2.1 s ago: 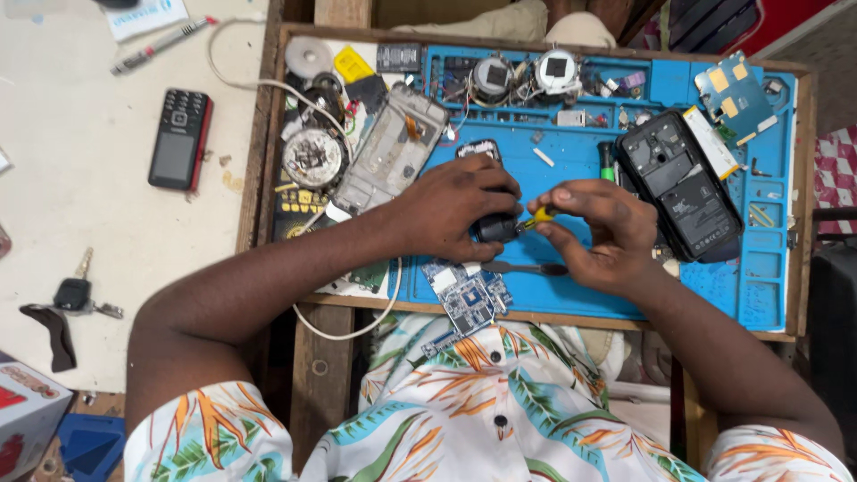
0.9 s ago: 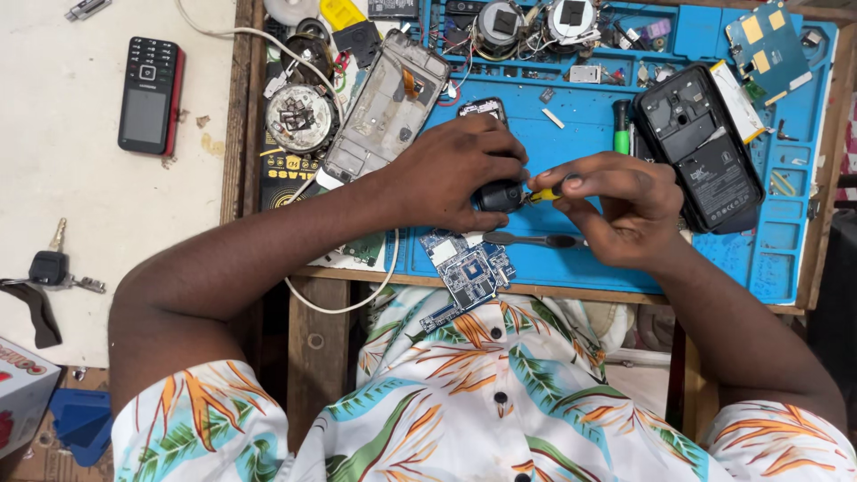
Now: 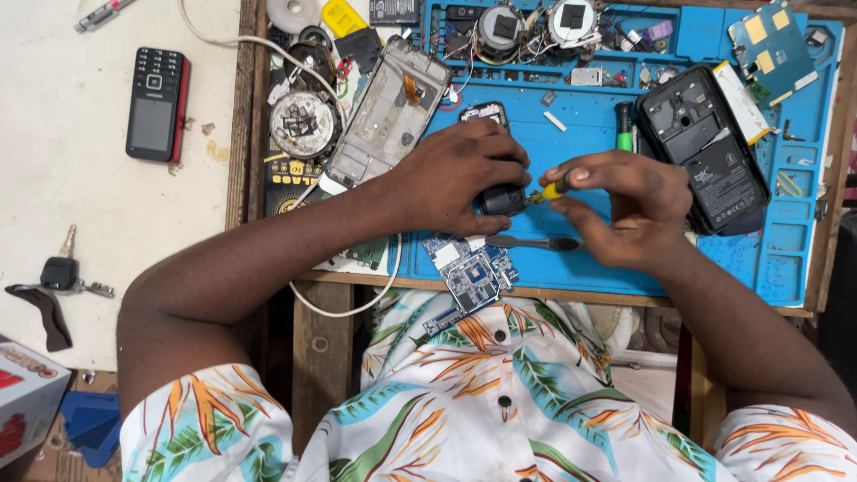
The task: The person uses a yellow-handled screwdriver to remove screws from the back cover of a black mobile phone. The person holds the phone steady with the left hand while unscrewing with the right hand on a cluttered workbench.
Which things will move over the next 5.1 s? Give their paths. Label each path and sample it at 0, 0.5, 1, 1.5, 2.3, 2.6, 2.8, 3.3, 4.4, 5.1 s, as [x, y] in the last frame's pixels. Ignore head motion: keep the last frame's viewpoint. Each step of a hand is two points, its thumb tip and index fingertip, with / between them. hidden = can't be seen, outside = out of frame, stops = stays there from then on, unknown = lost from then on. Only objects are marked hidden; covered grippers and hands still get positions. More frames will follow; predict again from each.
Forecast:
yellow-handled screwdriver: [549, 193] [551, 186] [550, 184] [553, 184] [552, 184] [549, 196] [555, 189] [555, 189] [562, 179] [560, 178]
right hand: [554, 206]/[577, 178] [557, 205]/[577, 169] [547, 211]/[580, 169] [548, 203]/[582, 163] [544, 216]/[585, 168] [553, 219]/[575, 181] [544, 208]/[588, 170] [553, 204]/[588, 167] [555, 198]/[599, 158] [551, 199]/[596, 157]

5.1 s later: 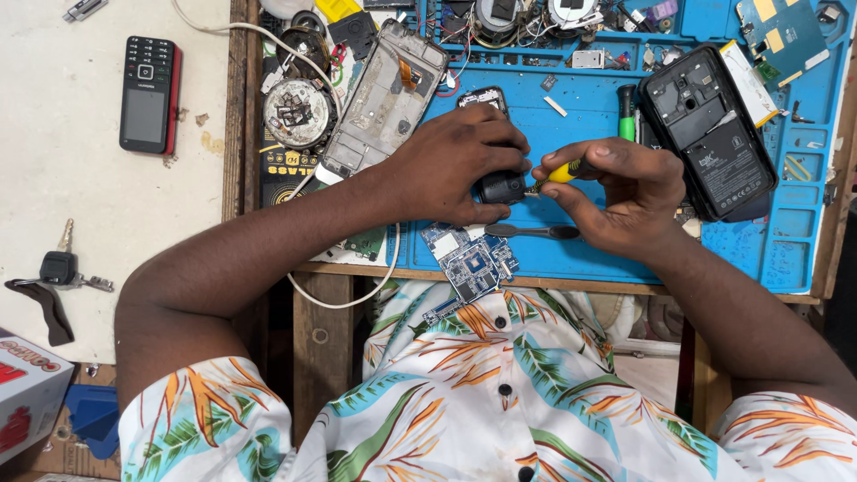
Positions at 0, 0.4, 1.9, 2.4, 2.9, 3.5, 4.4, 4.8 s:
right hand: [552, 193]/[597, 151] [555, 187]/[592, 141] [556, 201]/[594, 151] [548, 199]/[591, 150] [546, 201]/[580, 165] [549, 202]/[577, 171] [548, 196]/[580, 163] [552, 196]/[588, 158]

